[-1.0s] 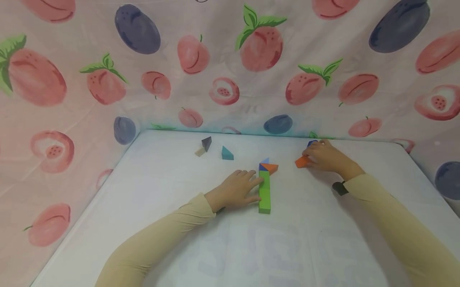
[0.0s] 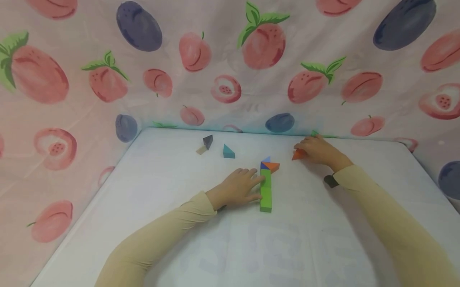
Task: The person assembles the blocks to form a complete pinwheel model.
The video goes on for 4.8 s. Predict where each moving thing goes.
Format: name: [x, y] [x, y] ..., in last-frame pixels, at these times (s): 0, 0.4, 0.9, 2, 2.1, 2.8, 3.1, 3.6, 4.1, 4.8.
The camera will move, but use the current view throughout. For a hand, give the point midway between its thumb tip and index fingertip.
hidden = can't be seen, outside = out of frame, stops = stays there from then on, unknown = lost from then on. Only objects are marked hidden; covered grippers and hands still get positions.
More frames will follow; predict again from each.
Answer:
orange triangular block: [298, 155] [286, 152] [271, 148] [264, 152] [264, 152] [265, 152] [262, 151] [260, 153] [265, 152] [266, 154]
right hand: [301, 152] [287, 150] [273, 147] [267, 149] [267, 149] [268, 149] [268, 149] [262, 153] [268, 149] [267, 154]

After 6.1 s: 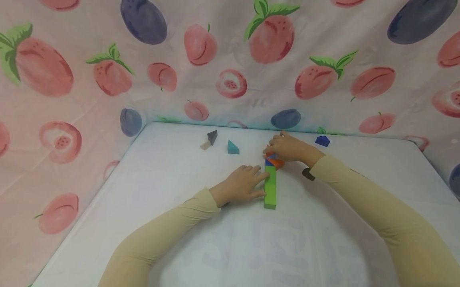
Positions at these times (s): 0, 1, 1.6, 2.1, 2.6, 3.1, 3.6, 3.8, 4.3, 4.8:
dark blue triangular block: [323, 140] [323, 140] [321, 140] [320, 140] [321, 141] [306, 141] [285, 142] [279, 142] [269, 140] [262, 140]
right hand: [271, 156] [278, 147] [308, 140] [319, 140] [323, 140] [309, 141] [287, 141] [282, 141] [271, 140] [263, 139]

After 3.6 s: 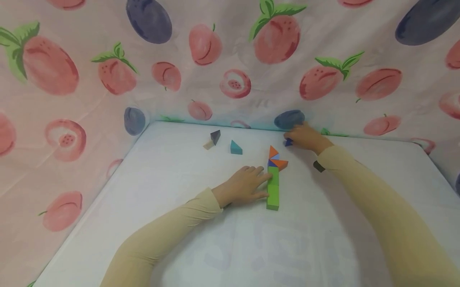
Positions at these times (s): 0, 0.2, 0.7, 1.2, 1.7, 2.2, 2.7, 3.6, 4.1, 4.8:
dark blue triangular block: [288, 143] [283, 143] [272, 141] [266, 141] [263, 141] [260, 143] [258, 144] [262, 152] [264, 153] [265, 155]
right hand: [291, 142] [285, 141] [274, 140] [267, 140] [265, 140] [262, 142] [260, 142] [262, 152] [265, 152] [266, 152]

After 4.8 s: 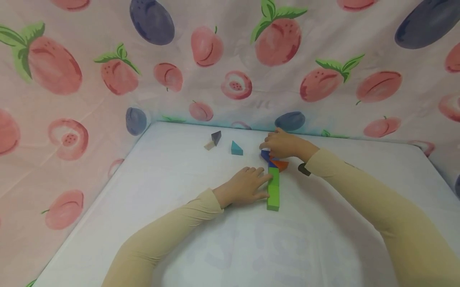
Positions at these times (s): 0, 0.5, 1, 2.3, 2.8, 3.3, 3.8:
left hand: [272, 186] [272, 186] [272, 185] [271, 182] [257, 161] [254, 146] [264, 150]
right hand: [267, 153] [279, 157] [279, 183] [275, 193] [275, 200] stops

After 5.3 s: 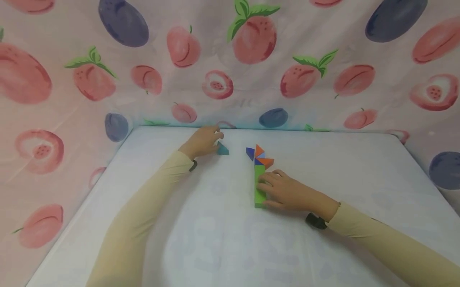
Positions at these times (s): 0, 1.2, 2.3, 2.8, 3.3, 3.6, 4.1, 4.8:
teal triangular block: [222, 149] [236, 155] [241, 157] [243, 158] stops
left hand: [222, 141] [233, 155] [243, 148] [244, 155] [243, 155] [243, 156] [246, 155] [246, 145]

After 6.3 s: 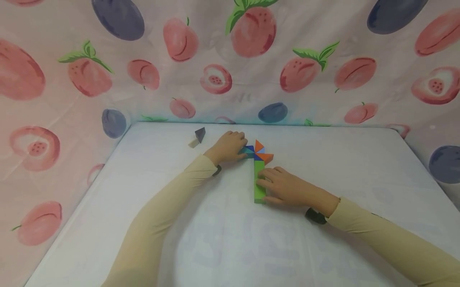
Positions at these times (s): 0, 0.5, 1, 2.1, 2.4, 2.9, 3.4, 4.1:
left hand: [246, 151] [246, 151] [247, 150] [246, 148] [225, 138] [198, 139] [197, 140] [197, 143]

